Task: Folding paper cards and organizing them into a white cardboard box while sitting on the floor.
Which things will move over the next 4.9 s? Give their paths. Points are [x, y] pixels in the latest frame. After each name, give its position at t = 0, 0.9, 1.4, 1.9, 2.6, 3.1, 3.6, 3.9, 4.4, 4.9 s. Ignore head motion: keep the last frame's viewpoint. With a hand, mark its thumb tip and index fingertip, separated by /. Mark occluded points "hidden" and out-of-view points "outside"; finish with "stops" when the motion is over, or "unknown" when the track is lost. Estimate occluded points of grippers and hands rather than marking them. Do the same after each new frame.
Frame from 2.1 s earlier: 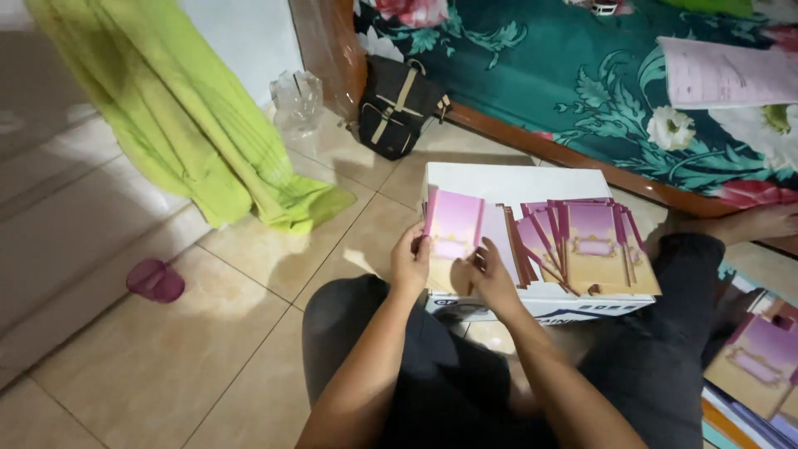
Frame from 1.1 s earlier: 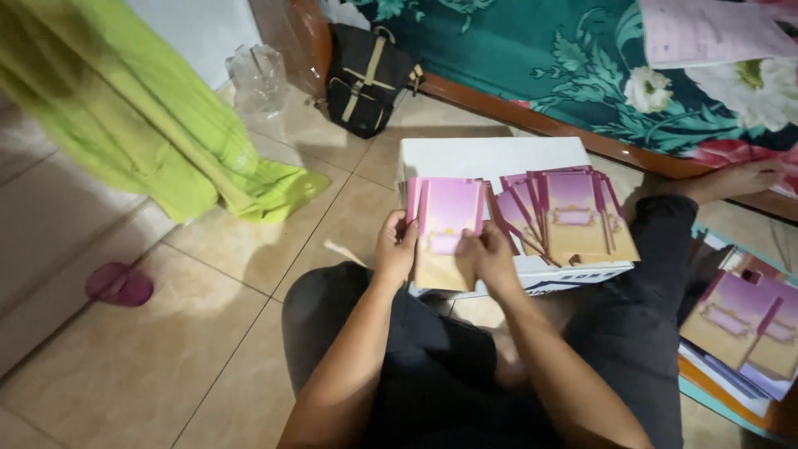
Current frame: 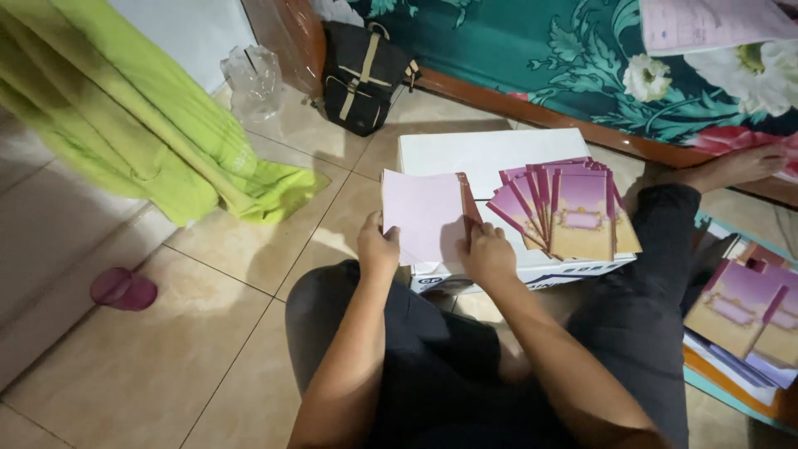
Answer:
purple and gold card: [426, 217] [443, 193] [443, 221] [434, 222] [431, 222] [428, 241] [559, 208] stops
purple and gold card: hidden hidden hidden hidden hidden [448, 206] [448, 206] [448, 206] [426, 214] [451, 220]
left hand: [398, 230]/[383, 216] [404, 228]/[403, 206] [436, 234]/[425, 232] [420, 224]/[413, 211] [424, 253]/[425, 225] [447, 284]/[452, 254] [589, 249]/[577, 212] [425, 221]/[398, 194] [397, 221]/[393, 219] [427, 249]/[427, 236]
right hand: [461, 244]/[476, 232] [499, 218]/[495, 220] [455, 231]/[450, 242] [446, 257]/[440, 233] [436, 263]/[444, 232] [689, 235]/[679, 207] [709, 251]/[699, 237] [530, 251]/[542, 218] [452, 252]/[461, 235] [495, 230]/[496, 223]

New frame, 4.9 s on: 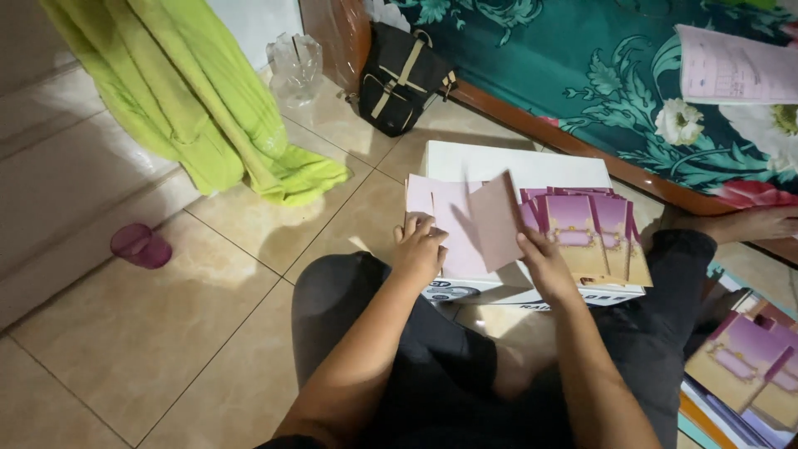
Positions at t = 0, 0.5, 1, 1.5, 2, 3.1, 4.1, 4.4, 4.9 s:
purple and gold card: [476, 224] [449, 220] [450, 224] [508, 226] [598, 225] [586, 230] stops
purple and gold card: hidden hidden hidden [458, 209] [458, 209] [473, 212] [449, 223] [456, 221] [523, 234]
left hand: [444, 251]/[446, 238] [452, 247]/[453, 227] [451, 245]/[453, 223] [510, 273]/[530, 232] [590, 260]/[595, 217] [437, 238]/[427, 214] [454, 239]/[455, 216] [474, 256]/[468, 225] [530, 287]/[537, 252]
right hand: [515, 242]/[515, 235] [465, 255]/[463, 235] [476, 284]/[476, 268] [726, 267]/[711, 246] [708, 279]/[698, 268] [509, 243]/[516, 245] [465, 237]/[467, 213] [497, 290]/[499, 274] [551, 259]/[543, 249]

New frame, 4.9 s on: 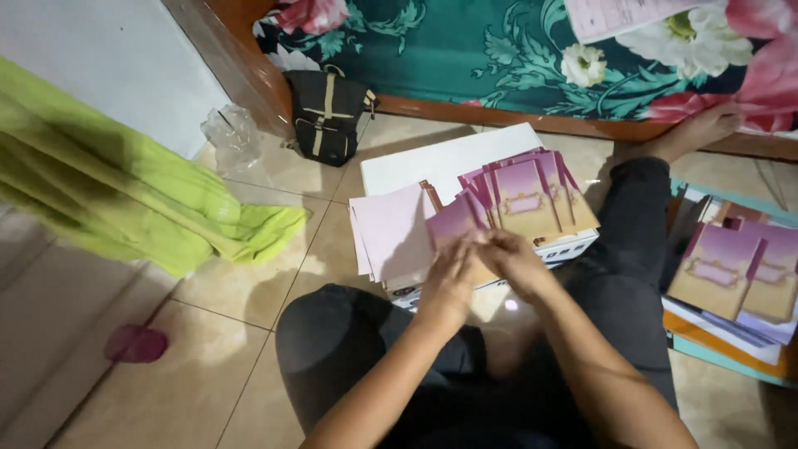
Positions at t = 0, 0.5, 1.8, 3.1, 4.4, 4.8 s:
purple and gold card: [459, 233] [545, 208] stops
purple and gold card: [393, 232] [405, 236] [396, 238] [480, 227] stops
purple and gold card: hidden hidden hidden [399, 233] [408, 218] [398, 239]
left hand: [473, 282]/[468, 248] [404, 258]/[363, 241] [410, 247]/[403, 230] [482, 281]/[464, 245] [373, 252]/[369, 243] [401, 271]/[396, 250]
right hand: [486, 250]/[478, 242] [530, 224]/[536, 217] [405, 283]/[415, 260] [500, 237]/[502, 237] [449, 241]/[457, 235] [409, 279]/[417, 264]

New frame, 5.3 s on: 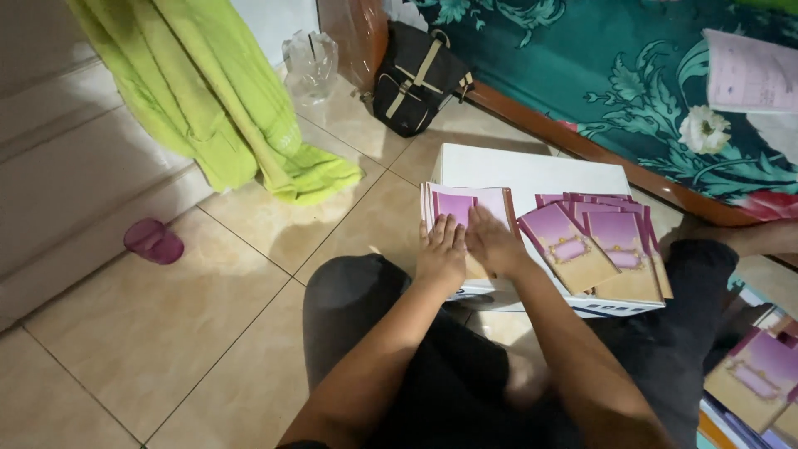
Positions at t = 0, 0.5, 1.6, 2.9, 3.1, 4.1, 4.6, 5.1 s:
purple and gold card: [458, 229] [459, 234] [587, 244] [587, 244] [587, 244] [587, 244] hidden hidden
purple and gold card: hidden hidden [480, 230] [463, 229] [463, 230] [544, 253] [620, 241] [611, 245]
purple and gold card: hidden hidden hidden hidden hidden [478, 225] [486, 222] [502, 225]
left hand: [464, 253]/[461, 229] [484, 285]/[476, 242] [492, 244]/[481, 231] [476, 245]/[473, 224] [464, 254]/[466, 234] [540, 296]/[547, 272] [461, 243]/[437, 222] [455, 229]/[449, 216]
right hand: [465, 243]/[471, 215] [508, 301]/[508, 273] [565, 268]/[570, 256] [474, 281]/[473, 263] [474, 249]/[478, 224] [559, 263]/[556, 265] [569, 256]/[601, 240] [525, 246]/[548, 231]

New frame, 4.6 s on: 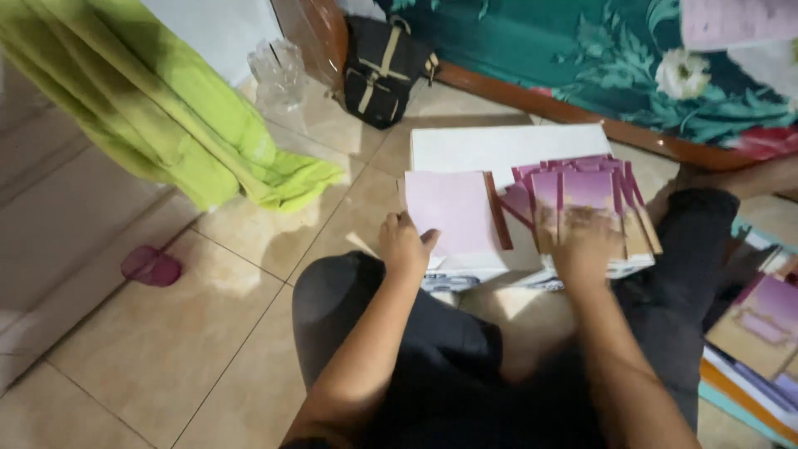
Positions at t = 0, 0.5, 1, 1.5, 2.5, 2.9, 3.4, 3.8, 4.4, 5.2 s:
purple and gold card: [453, 213] [465, 214] [442, 229] [443, 222] [592, 217] [581, 220] stops
purple and gold card: hidden hidden hidden hidden [440, 216] [458, 210] [438, 208] [455, 214] [427, 218] [444, 223]
left hand: [435, 237]/[408, 219] [423, 224]/[415, 212] [427, 228]/[422, 201] [449, 249]/[444, 227] [410, 223]/[399, 225] [413, 221]/[418, 230] [404, 224]/[404, 223] [423, 241]/[404, 206] [439, 232]/[436, 206] [463, 267]/[451, 233]
right hand: [544, 235]/[573, 215] [497, 231]/[520, 213] [441, 267]/[451, 248] [461, 235]/[465, 210] [609, 237]/[624, 228] [486, 235]/[506, 215] [494, 229]/[499, 228] [505, 240]/[508, 231] [454, 261]/[452, 253] [488, 269]/[490, 253]

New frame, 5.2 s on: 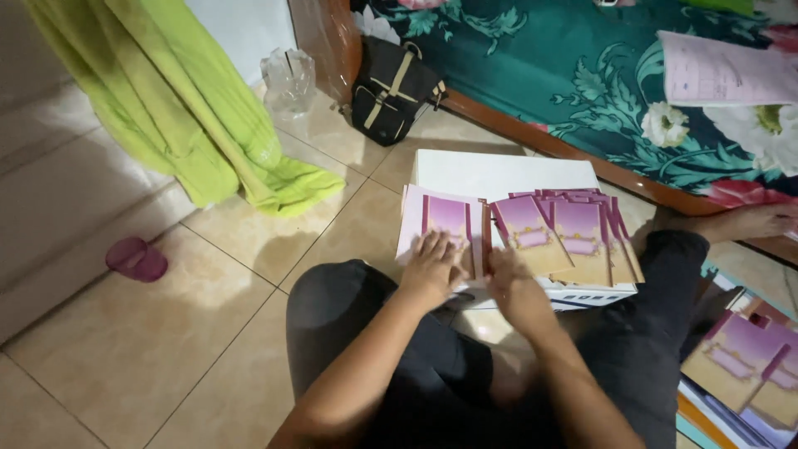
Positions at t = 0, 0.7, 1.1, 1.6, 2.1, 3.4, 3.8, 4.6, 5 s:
purple and gold card: [446, 236] [561, 240] stops
purple and gold card: hidden [447, 240] [447, 240] [456, 232] [434, 242] [501, 245] [599, 234] [590, 238] [590, 238]
left hand: [462, 281]/[453, 246] [564, 286]/[572, 251] [426, 250]/[391, 228] [417, 238]/[409, 231] [427, 259]/[427, 234] [503, 283]/[511, 265] [423, 233]/[388, 222] [433, 253]/[426, 232] [437, 256]/[433, 232]
right hand: [487, 284]/[489, 268] [594, 259]/[599, 244] [522, 262]/[529, 246] [486, 258]/[507, 247] [448, 274]/[452, 269] [530, 263]/[528, 261] [619, 244]/[630, 249] [471, 257]/[464, 251] [454, 269]/[453, 252]

